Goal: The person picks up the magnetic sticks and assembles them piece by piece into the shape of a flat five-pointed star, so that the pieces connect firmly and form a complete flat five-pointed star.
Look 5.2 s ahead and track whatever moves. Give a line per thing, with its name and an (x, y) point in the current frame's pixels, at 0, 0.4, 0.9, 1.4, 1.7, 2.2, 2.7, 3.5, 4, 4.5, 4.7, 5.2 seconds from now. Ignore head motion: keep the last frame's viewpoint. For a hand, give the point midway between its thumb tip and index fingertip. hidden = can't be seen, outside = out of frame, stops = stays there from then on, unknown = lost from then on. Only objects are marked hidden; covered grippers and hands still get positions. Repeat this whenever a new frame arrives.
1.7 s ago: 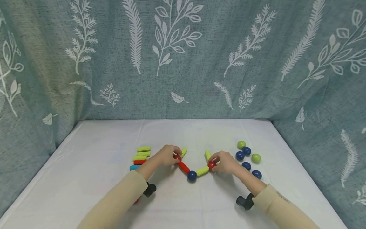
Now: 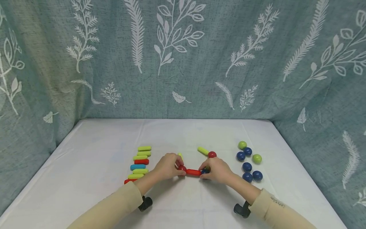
magnetic stick and ball assembly: (193, 172) (194, 171) (194, 172) (194, 172) (194, 172) (194, 173) (185, 171) (179, 168) stops
green magnetic ball: (242, 145) (242, 145) (242, 145) (242, 145) (242, 145) (242, 145) (242, 145) (242, 145) (233, 143) (207, 150) (201, 151) (194, 151)
left hand: (177, 168) (177, 168) (150, 145) (146, 146) (165, 157) (177, 167) (172, 160) (172, 155) stops
right hand: (192, 172) (193, 171) (193, 171) (193, 171) (193, 171) (192, 172) (212, 151) (232, 143) (224, 142) (199, 147) (193, 148) (186, 149)

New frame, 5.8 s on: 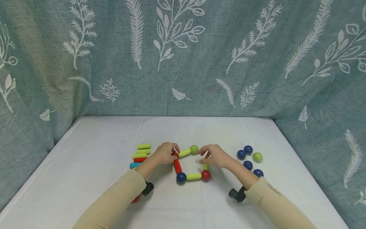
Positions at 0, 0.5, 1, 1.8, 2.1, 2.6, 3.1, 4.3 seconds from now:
magnetic stick and ball assembly: (178, 167) (179, 167) (190, 176) stops
green magnetic ball: (194, 149) (192, 148) (183, 151) stops
lime green magnetic stick: (144, 146) (144, 146) (144, 146) (144, 146) (144, 146) (145, 146) (146, 145) (181, 141)
left hand: (171, 155) (171, 156) (174, 169) (156, 149) (145, 142) (139, 144) (139, 143) (173, 141)
right hand: (191, 157) (200, 169) (203, 157) stops

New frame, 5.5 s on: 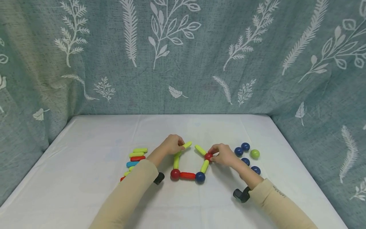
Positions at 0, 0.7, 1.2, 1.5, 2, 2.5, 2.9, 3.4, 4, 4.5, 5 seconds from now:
dark blue magnetic ball: (245, 147) (245, 147) (245, 147) (245, 147) (245, 147) (247, 146) (245, 143) (222, 139) (193, 143) (189, 144) (189, 144)
left hand: (178, 146) (172, 152) stops
right hand: (201, 155) (200, 154) (204, 152) (219, 142) (236, 141) (237, 143) (236, 141) (214, 137) (186, 140) (185, 143) (196, 155)

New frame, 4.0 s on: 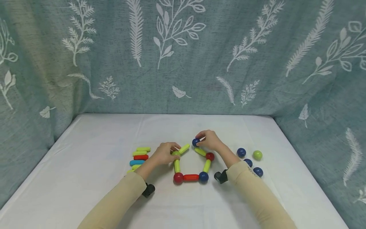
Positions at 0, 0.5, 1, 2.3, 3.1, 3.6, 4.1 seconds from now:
magnetic stick and ball assembly: (191, 177) (191, 178) (191, 178) (193, 176) (194, 175) (201, 175) (202, 173)
green magnetic ball: (176, 155) (176, 155) (176, 155) (173, 157) (173, 156) (172, 167) (173, 169)
lime green magnetic stick: (184, 149) (184, 150) (184, 150) (183, 150) (183, 150) (178, 157) (177, 158)
dark blue magnetic ball: (196, 142) (192, 144) (192, 144) (190, 144) (191, 144) (181, 148) (180, 149)
left hand: (174, 152) (174, 153) (174, 153) (173, 161) (171, 159) (167, 166) (159, 156)
right hand: (189, 140) (188, 143) (198, 154) (194, 168) (195, 172) (200, 168) (201, 165)

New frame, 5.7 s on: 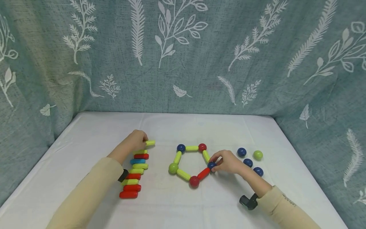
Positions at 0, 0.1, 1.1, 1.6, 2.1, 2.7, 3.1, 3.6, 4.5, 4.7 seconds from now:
magnetic stick and ball assembly: (204, 174) (203, 174) (203, 174) (204, 174) (208, 169) (210, 161) (208, 158) stops
green magnetic ball: (173, 169) (173, 169) (173, 169) (174, 168) (178, 174) (188, 179) (192, 181) stops
lime green magnetic stick: (178, 158) (178, 158) (178, 158) (178, 158) (179, 162) (181, 169) (183, 172) stops
dark blue magnetic ball: (181, 148) (181, 148) (181, 148) (182, 149) (180, 151) (176, 158) (176, 163) stops
lime green magnetic stick: (149, 143) (155, 139) (186, 139) (186, 139) (181, 139) (170, 146) (170, 151) (170, 159) stops
left hand: (142, 141) (147, 139) (178, 139) (177, 141) (176, 148) (171, 158) (170, 162) (168, 161) (135, 149) (133, 150)
right hand: (203, 165) (203, 165) (203, 165) (204, 164) (205, 158) (201, 148) (198, 145) stops

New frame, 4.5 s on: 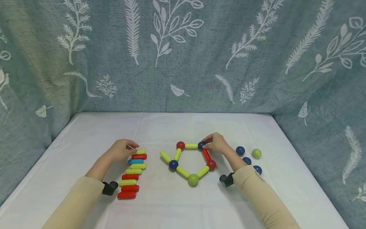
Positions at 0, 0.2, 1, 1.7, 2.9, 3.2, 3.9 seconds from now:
lime green magnetic stick: (139, 152) (139, 152) (145, 146) (167, 146) (170, 147) (170, 148) (173, 146)
left hand: (133, 149) (131, 150) (136, 145) (157, 144) (162, 147) (160, 151) (165, 162)

